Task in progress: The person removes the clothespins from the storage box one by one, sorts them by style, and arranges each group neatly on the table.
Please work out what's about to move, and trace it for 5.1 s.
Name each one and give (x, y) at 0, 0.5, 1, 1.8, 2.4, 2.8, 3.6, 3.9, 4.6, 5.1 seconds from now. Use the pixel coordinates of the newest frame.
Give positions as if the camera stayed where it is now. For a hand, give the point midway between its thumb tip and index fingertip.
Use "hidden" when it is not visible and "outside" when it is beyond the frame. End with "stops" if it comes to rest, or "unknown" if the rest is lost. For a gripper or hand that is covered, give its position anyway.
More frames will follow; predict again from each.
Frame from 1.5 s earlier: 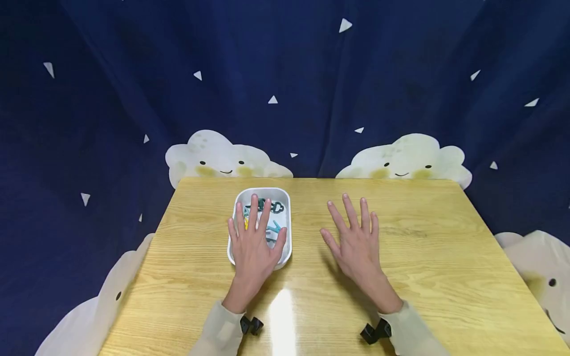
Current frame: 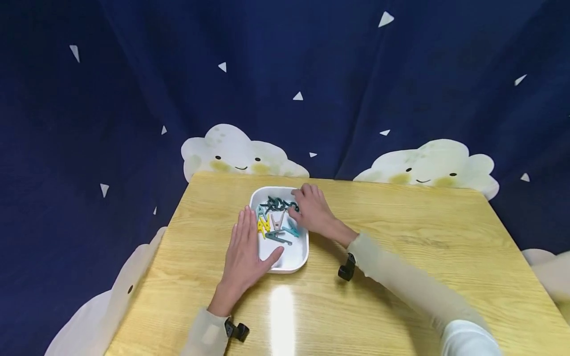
dark green clover-shaped clothespin: (276, 203) (276, 203) (273, 201) (273, 206) (270, 206) (270, 205) (275, 204) (279, 205) (291, 201) (302, 198)
right hand: (294, 200) (284, 200) (280, 209) (276, 211) (272, 213) (273, 213) (277, 211) (279, 211) (293, 206) (303, 202)

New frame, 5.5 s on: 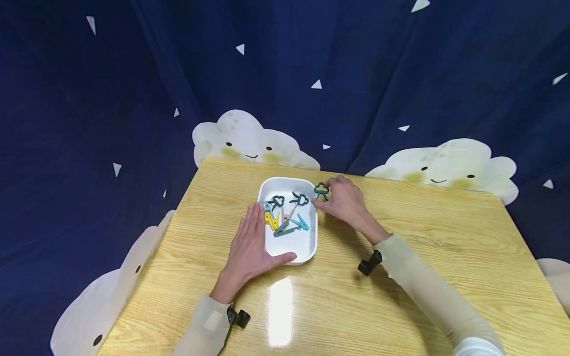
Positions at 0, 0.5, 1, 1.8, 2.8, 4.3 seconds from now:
dark green clover-shaped clothespin: (322, 191) (334, 189) (338, 193) (340, 196) stops
right hand: (323, 194) (335, 193) (339, 197) (342, 202) (342, 200) (329, 196)

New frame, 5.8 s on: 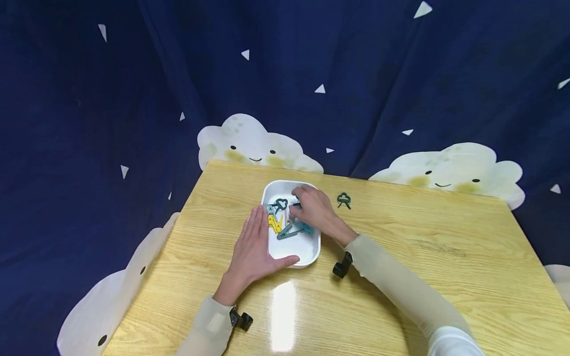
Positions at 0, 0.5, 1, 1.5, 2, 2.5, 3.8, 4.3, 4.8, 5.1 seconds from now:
dark green clover-shaped clothespin: (280, 205) (280, 205) (279, 204) (281, 204) (282, 204) (282, 204) (282, 205) (283, 202) (286, 201) (291, 199)
right hand: (295, 200) (289, 201) (285, 206) (289, 210) (287, 210) (287, 211) (289, 214) (290, 210) (291, 204) (296, 199)

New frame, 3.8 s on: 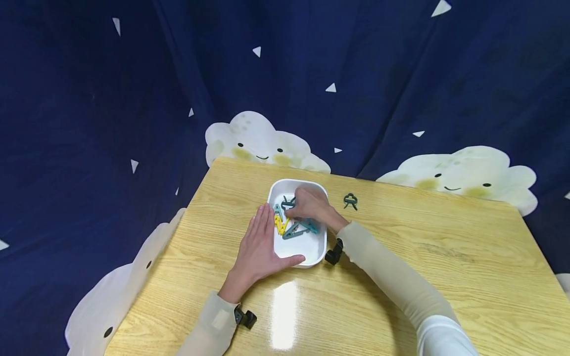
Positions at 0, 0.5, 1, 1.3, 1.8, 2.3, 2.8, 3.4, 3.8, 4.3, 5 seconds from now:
dark green clover-shaped clothespin: (289, 204) (289, 201) (294, 200) (299, 198) (311, 194) (323, 193) (342, 192) (357, 197) (364, 199) (369, 200) (370, 202)
right hand: (295, 213) (296, 209) (298, 203) (303, 198) (314, 195) (326, 194) (344, 193) (360, 197) (366, 200) (370, 201) (371, 203)

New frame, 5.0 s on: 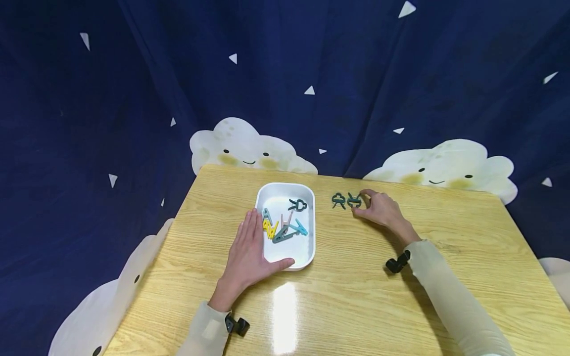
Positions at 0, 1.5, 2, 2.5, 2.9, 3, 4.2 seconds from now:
right hand: (358, 201) (355, 201) (340, 199) (321, 199) (311, 196) (308, 198) (294, 211)

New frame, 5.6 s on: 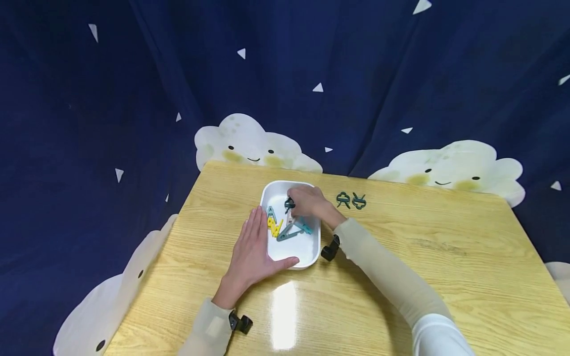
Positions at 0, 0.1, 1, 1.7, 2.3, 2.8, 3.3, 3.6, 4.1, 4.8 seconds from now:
dark green clover-shaped clothespin: (289, 205) (290, 204) (289, 203) (286, 200) (291, 197) (299, 199) (305, 196) (311, 194) (320, 192) (339, 192)
right hand: (295, 209) (295, 207) (294, 213) (290, 209) (295, 204) (300, 202) (305, 200) (311, 198) (321, 196) (339, 196)

